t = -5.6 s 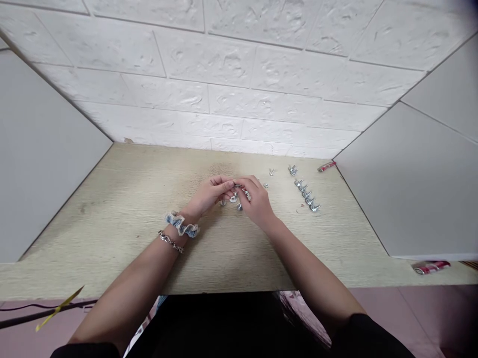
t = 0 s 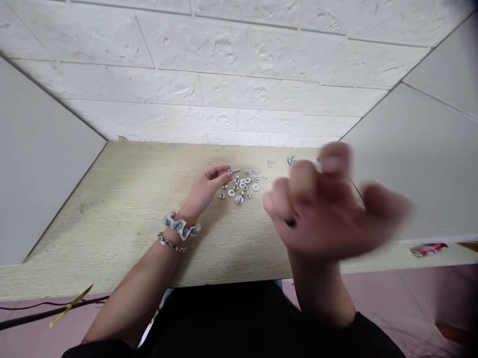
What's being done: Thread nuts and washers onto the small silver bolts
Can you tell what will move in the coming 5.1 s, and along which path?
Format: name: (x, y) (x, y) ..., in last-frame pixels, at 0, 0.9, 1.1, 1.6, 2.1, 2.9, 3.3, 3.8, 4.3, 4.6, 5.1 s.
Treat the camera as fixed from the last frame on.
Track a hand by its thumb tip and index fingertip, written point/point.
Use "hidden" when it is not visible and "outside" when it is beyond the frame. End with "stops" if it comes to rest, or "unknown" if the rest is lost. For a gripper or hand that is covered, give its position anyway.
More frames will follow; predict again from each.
left hand: (234, 174)/(233, 169) (240, 179)/(237, 171) (238, 177)/(234, 171) (238, 177)/(238, 170) (227, 172)/(225, 181) (225, 168)/(221, 188) (226, 171)/(220, 188) (228, 170)/(223, 189) (235, 178)/(235, 193) (226, 172)/(222, 191) (221, 170)/(215, 186)
right hand: (341, 187)/(307, 194) (237, 164)/(241, 181) (242, 162)/(237, 179) (235, 163)/(238, 185) (229, 170)/(229, 182) (226, 179)/(223, 171) (226, 174)/(224, 177) (235, 172)/(234, 170) (231, 166)/(238, 186) (229, 173)/(231, 185) (230, 178)/(230, 174)

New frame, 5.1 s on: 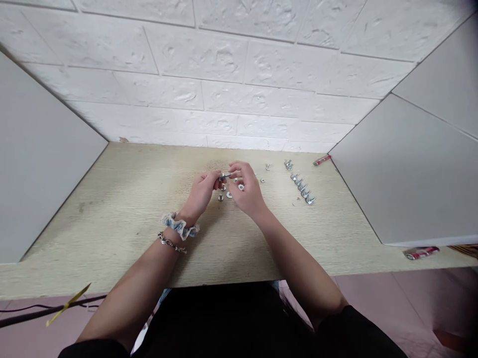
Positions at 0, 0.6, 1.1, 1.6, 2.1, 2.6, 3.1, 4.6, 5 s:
left hand: (221, 172)/(215, 187) (232, 181)/(232, 197) (224, 173)/(220, 190) (221, 170)/(223, 188) (234, 182)/(232, 197) (224, 174)/(220, 190) (226, 174)/(223, 191) (225, 169)/(221, 181) (230, 170)/(231, 176)
right hand: (229, 180)/(229, 176) (227, 171)/(234, 193) (226, 175)/(227, 182) (234, 172)/(235, 178) (230, 169)/(236, 193) (228, 174)/(228, 181) (238, 173)/(248, 159) (229, 178)/(224, 174) (233, 176)/(225, 171)

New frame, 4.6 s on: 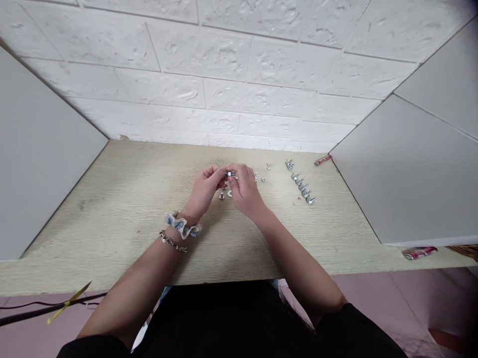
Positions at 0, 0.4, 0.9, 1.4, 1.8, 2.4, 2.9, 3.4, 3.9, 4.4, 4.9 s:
left hand: (227, 168)/(222, 180) (232, 169)/(232, 175) (229, 167)/(221, 177) (229, 168)/(226, 184) (231, 170)/(227, 187) (223, 166)/(222, 179) (229, 168)/(225, 184) (234, 171)/(227, 188) (226, 168)/(223, 181) (224, 165)/(221, 178) (230, 172)/(224, 187)
right hand: (231, 177)/(225, 173) (234, 175)/(227, 170) (233, 176)/(225, 172) (240, 180)/(232, 176) (234, 170)/(235, 189) (237, 183)/(226, 181) (232, 168)/(234, 195) (232, 167)/(236, 185) (227, 180)/(227, 178) (227, 176)/(225, 182) (232, 169)/(237, 187)

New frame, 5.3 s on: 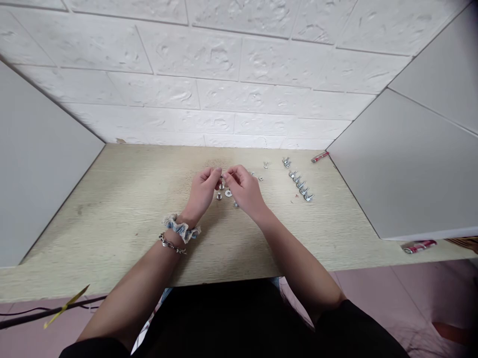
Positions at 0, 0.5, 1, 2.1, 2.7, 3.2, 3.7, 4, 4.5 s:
right hand: (223, 175)/(226, 179) (224, 181)/(222, 183) (224, 175)/(219, 182) (222, 179)/(217, 176) (220, 180)/(217, 180) (223, 173)/(221, 182) (220, 176)/(219, 178) (223, 179)/(216, 172) (222, 182)/(218, 181)

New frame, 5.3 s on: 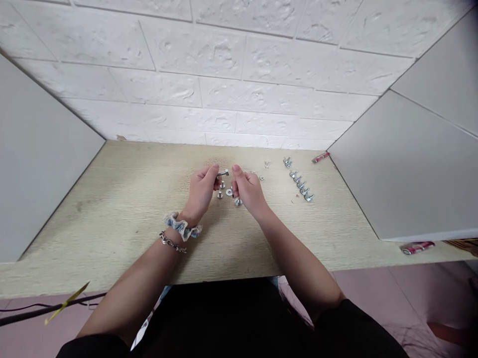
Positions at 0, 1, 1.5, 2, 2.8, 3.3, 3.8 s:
small silver nut: (227, 172) (226, 172) (228, 172) (242, 164) (262, 177) hidden hidden
left hand: (219, 166)/(217, 181) (218, 167)/(217, 184) (216, 165)/(212, 178) (214, 163)/(210, 176) (221, 165)/(223, 167) (222, 168)/(225, 168) (226, 170)/(229, 173)
right hand: (232, 165)/(234, 190) (223, 173)/(224, 175) (230, 176)/(225, 178) (241, 167)/(239, 162) (268, 178)/(261, 177) (266, 177)/(257, 177) (244, 166)/(240, 158)

